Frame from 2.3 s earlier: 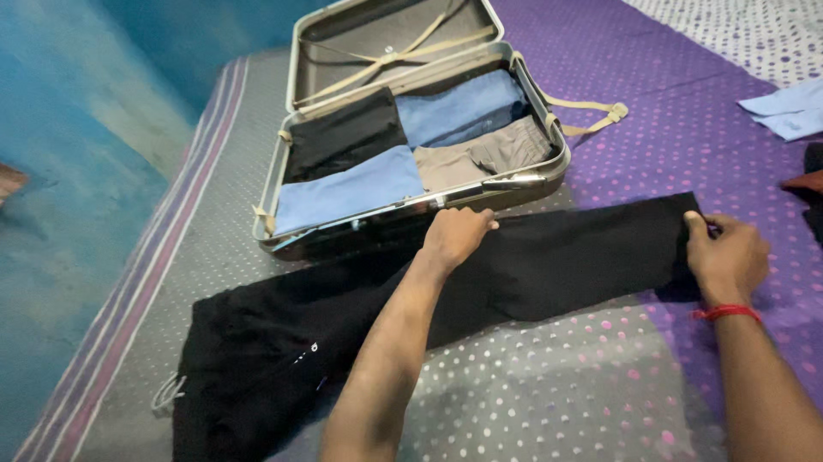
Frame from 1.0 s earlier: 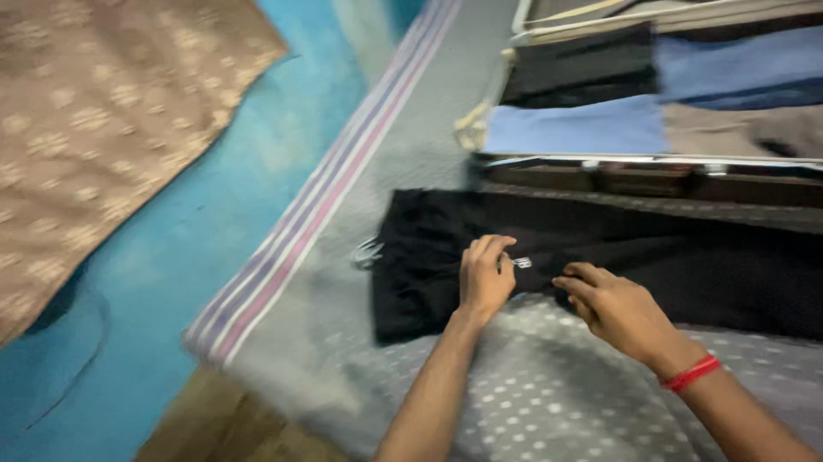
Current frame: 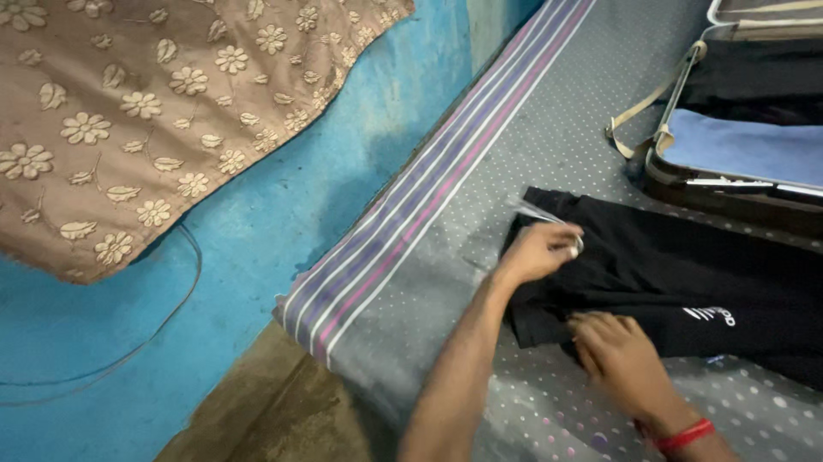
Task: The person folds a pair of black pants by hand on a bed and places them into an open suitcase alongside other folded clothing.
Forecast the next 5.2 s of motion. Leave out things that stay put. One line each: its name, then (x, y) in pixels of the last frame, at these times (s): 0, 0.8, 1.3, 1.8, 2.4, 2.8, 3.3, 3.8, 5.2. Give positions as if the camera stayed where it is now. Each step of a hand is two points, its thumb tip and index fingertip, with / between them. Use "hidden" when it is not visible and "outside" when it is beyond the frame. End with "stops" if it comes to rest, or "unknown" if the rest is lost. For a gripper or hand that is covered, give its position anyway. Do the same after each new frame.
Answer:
black pants: (733, 293) (714, 279) (713, 280) (709, 335) outside outside (806, 370) outside outside
left hand: (560, 244)/(566, 229) (522, 235)/(515, 231) (519, 227)/(496, 225) (502, 292)/(504, 281) (636, 334)/(641, 313) (783, 427)/(804, 406) (766, 420)/(776, 408) outside (721, 313)/(719, 311)
right hand: (578, 347)/(573, 325) (604, 189)/(603, 183) (610, 210)/(615, 188) (617, 261)/(615, 253) outside outside outside outside outside

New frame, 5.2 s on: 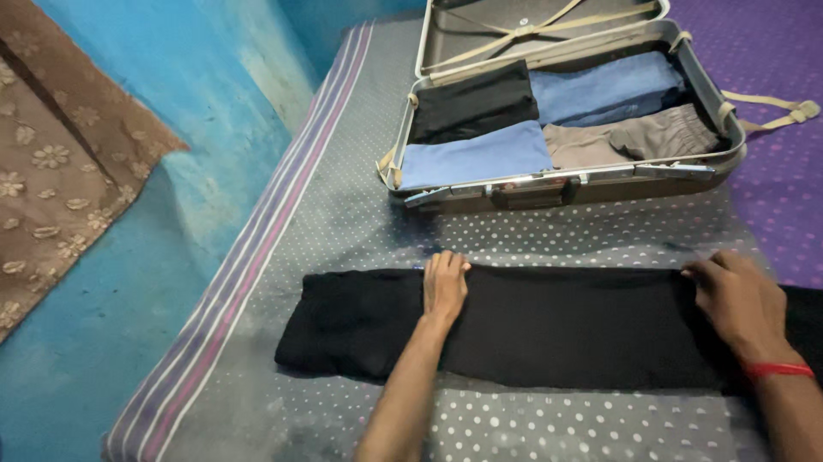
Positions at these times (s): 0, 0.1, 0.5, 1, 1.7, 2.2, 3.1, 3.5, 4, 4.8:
black pants: (592, 327) (587, 324) (562, 326) (568, 320) (562, 328) (565, 326) (585, 310) (585, 310) (570, 300) (576, 310)
left hand: (467, 267)/(466, 266) (464, 260)/(460, 259) (463, 269)/(461, 264) (633, 341)/(626, 290) (690, 363)/(683, 305) (712, 385)/(702, 308) (658, 330)/(649, 292) (429, 350)/(426, 325) (419, 325)/(418, 324) (436, 369)/(437, 344)
right hand: (696, 281)/(689, 270) (696, 276)/(689, 267) (701, 275)/(699, 266) outside outside outside (733, 336)/(748, 287) (555, 346)/(553, 310) (451, 375)/(450, 355) (448, 434)/(447, 419)

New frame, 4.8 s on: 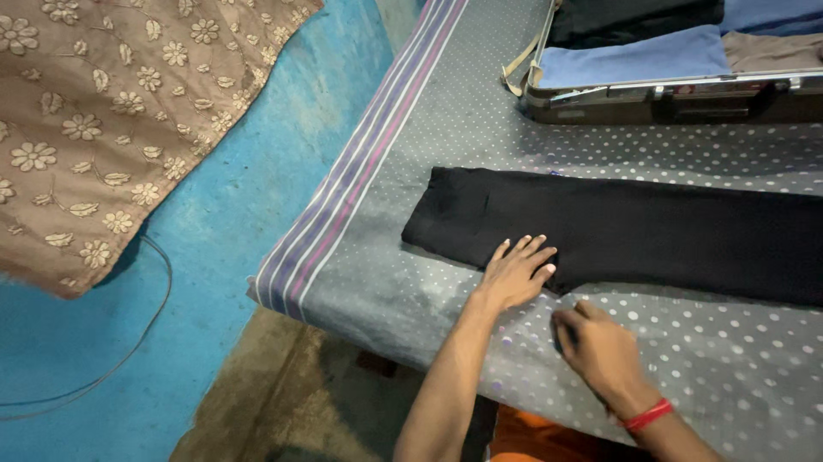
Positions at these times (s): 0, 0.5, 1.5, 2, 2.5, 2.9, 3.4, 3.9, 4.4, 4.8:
left hand: (551, 270)/(553, 249) (550, 286)/(556, 270) (535, 211)/(523, 188) (535, 210)/(525, 181) (594, 240)/(586, 208) (598, 249)/(591, 211) (652, 244)/(647, 208) (675, 230)/(661, 190) (709, 233)/(705, 199) (631, 222)/(617, 185)
right hand: (564, 322)/(563, 311) (682, 286)/(660, 262) (587, 234)/(605, 206) (561, 224)/(574, 188) (599, 240)/(614, 206) (769, 246)/(801, 205) (667, 250)/(688, 215) (819, 241)/outside (817, 239)/outside (817, 232)/outside

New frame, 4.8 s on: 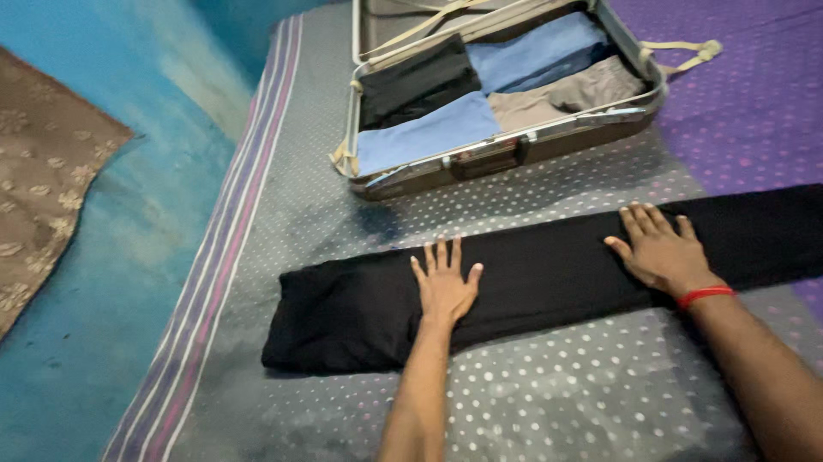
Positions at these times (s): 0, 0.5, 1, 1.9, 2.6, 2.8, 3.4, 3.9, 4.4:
left hand: (480, 270)/(460, 239) (481, 268)/(459, 238) (479, 269)/(457, 238) (501, 261)/(478, 226) (577, 271)/(561, 232) (581, 269)/(562, 232) (599, 272)/(590, 256) (645, 309)/(643, 303) (642, 284)/(638, 274)
right hand: (608, 241)/(625, 207) (536, 271)/(540, 231) (607, 249)/(628, 212) (607, 248)/(627, 212) (572, 266)/(585, 226) (662, 252)/(684, 214) outside outside outside

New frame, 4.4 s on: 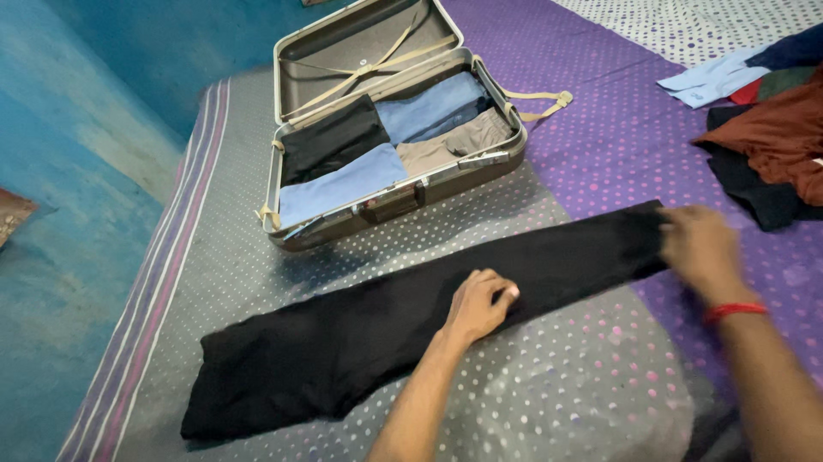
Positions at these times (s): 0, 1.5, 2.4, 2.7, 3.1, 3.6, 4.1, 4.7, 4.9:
left hand: (514, 296)/(512, 287) (468, 308)/(445, 276) (371, 311)/(367, 294) (311, 349)/(298, 326) (310, 352)/(298, 327) (357, 322)/(341, 298) (428, 304)/(411, 281) (501, 296)/(478, 269) (512, 301)/(492, 270)
right hand: (666, 232)/(660, 213) (582, 245)/(600, 209) (404, 323)/(403, 289) (413, 299)/(417, 266) (357, 366)/(354, 328) (404, 316)/(399, 282) (442, 303)/(440, 270) (517, 284)/(520, 248) (583, 270)/(593, 233)

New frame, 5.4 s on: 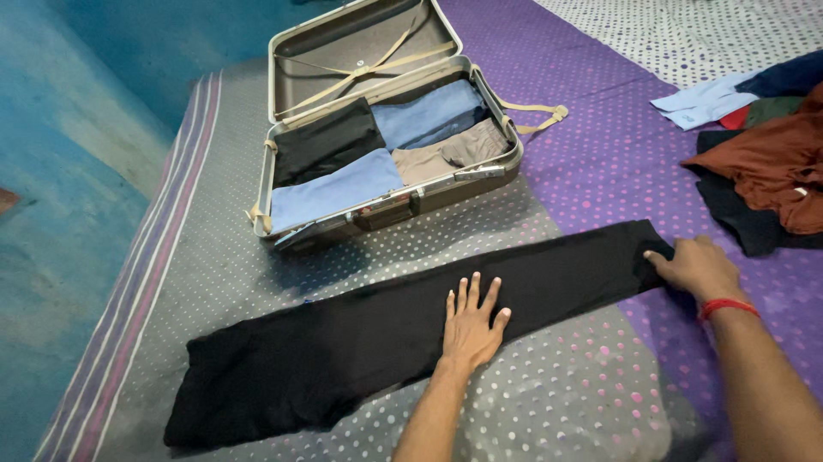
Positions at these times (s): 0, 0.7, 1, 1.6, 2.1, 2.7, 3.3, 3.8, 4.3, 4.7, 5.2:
black pants: (437, 321) (373, 335) (359, 337) (364, 340) (366, 341) (368, 341) (363, 336) (353, 338) (412, 328) (452, 309) (443, 312)
left hand: (507, 312)/(495, 279) (437, 244)/(453, 240) (393, 284)/(401, 268) (416, 241)/(418, 225) (395, 244)/(400, 227) (434, 222)/(435, 207) (364, 285)/(361, 268) (368, 315)/(351, 284) (535, 208)/(515, 170) (467, 272)/(466, 259) (469, 280)/(463, 252)
right hand: (650, 255)/(678, 253) (446, 263)/(444, 239) (463, 325)/(460, 272) (509, 278)/(516, 275) (506, 294)/(519, 270) (513, 304)/(540, 274) (512, 328)/(490, 294) (508, 324)/(490, 291) (599, 223)/(602, 206) (665, 242)/(679, 238) (625, 226)/(664, 235)

